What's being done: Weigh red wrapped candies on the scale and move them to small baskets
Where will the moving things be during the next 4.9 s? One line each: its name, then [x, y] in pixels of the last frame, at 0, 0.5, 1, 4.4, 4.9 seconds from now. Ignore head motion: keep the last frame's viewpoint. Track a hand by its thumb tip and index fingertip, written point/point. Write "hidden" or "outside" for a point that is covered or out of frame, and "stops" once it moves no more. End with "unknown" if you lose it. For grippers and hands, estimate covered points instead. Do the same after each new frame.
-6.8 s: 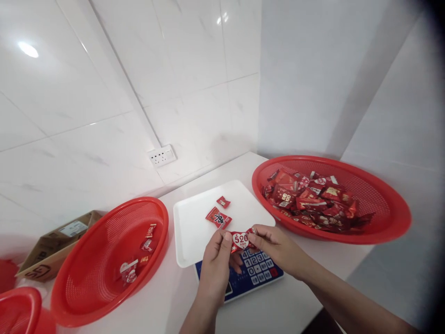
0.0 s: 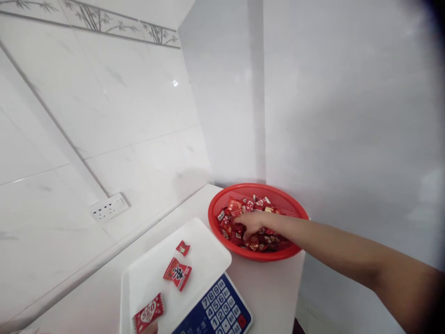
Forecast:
red candy with narrow white label: hidden hidden [223, 235] [193, 277] [193, 277]
red candy with gold lettering: hidden hidden [217, 220] [206, 261] [206, 261]
right hand: [248, 241]/[235, 228] [237, 217]/[238, 215] [213, 224]/[219, 221] [258, 241]/[254, 241] [213, 272]/[207, 268]

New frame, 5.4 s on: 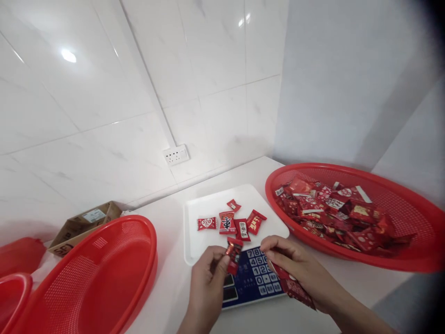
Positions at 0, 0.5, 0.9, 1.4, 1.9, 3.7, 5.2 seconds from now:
red 520 heart candy: [207, 224] [207, 224] [207, 224] [207, 224] [207, 224] [207, 224] [160, 221]
small dark red candy: [233, 254] [204, 232] [261, 293] [230, 250] [212, 239] [212, 239] [162, 217]
maroon candy packet: [296, 288] [322, 282] [314, 332] [312, 331] [355, 301] [314, 272] [313, 275]
red candy packet with square white label: [286, 278] [315, 277] [303, 323] [299, 318] [345, 295] [308, 269] [307, 271]
left hand: [227, 253]/[229, 257] [201, 241]/[205, 239] [247, 283]/[249, 289] [224, 260]/[229, 256] [189, 246]/[189, 238] [177, 251]/[164, 232] [163, 221]/[163, 208]
right hand: [265, 250]/[264, 252] [292, 252]/[290, 252] [278, 288]/[260, 275] [273, 283]/[259, 277] [321, 266]/[307, 266] [292, 245]/[280, 245] [291, 250]/[282, 245]

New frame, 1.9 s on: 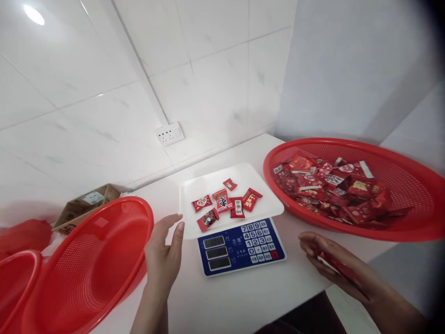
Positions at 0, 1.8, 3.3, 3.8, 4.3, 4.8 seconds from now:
red 520 heart candy: [202, 202] [202, 202] [153, 203] [104, 272] stops
red candy with narrow white label: [238, 208] [238, 208] [238, 208] [238, 208] [233, 208] [229, 208]
red candy with gold lettering: [250, 199] [250, 199] [250, 199] [250, 199] [249, 190] [243, 187]
small dark red candy: [208, 220] [208, 220] [155, 198] hidden hidden hidden
maroon candy packet: [341, 269] [305, 245] stops
red candy packet with square white label: [332, 264] [298, 242] stops
left hand: [182, 225]/[182, 218] [170, 231]/[157, 213] [157, 203]/[156, 190] [218, 209]/[208, 185] [254, 194]/[246, 187] [235, 186]/[236, 181]
right hand: [312, 239]/[298, 239] [286, 221]/[273, 222] [284, 226]/[276, 221] stops

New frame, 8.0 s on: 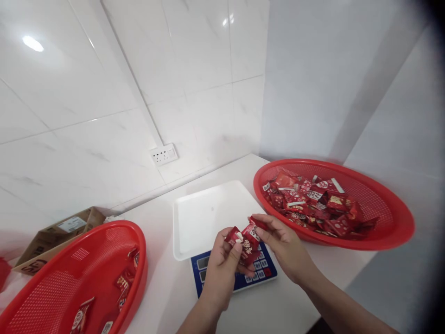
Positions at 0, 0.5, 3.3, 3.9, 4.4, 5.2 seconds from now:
maroon candy packet: [241, 245] [219, 230] [214, 228] stops
red candy packet with square white label: [252, 233] [229, 217] [233, 215] stops
handful of red wrapped candies: hidden hidden [294, 178] [214, 241] [209, 239] [178, 239]
red candy with white pattern: hidden hidden hidden hidden [215, 207] [222, 195]
left hand: [240, 239]/[235, 230] [221, 230]/[214, 218] [224, 240]/[223, 224] [210, 226]/[223, 222] [199, 223]/[207, 218] [172, 223]/[179, 223]
right hand: [256, 226]/[252, 217] [231, 233]/[222, 218] [286, 182]/[282, 172] [207, 257]/[200, 222] [210, 210]/[204, 198] [220, 192]/[216, 185]

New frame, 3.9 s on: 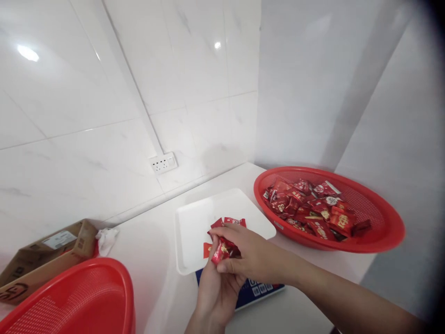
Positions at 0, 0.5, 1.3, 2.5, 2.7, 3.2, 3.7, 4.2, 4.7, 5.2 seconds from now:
handful of red wrapped candies: [222, 250] [217, 249] [186, 250] [187, 250] [185, 250] [182, 250] [173, 252] [170, 256] [208, 272] [242, 294]
red candy with white pattern: hidden [221, 215] [226, 203] [213, 217] stops
large red packet with gold emblem: hidden hidden hidden hidden hidden [292, 189] [295, 178] [229, 222] stops
left hand: [218, 235]/[230, 231] [206, 232]/[213, 227] [178, 234]/[186, 233] [184, 234]/[191, 232] unknown
right hand: [218, 268]/[207, 231] [218, 219]/[210, 206] [225, 200]/[220, 192] [292, 191]/[281, 184] unknown

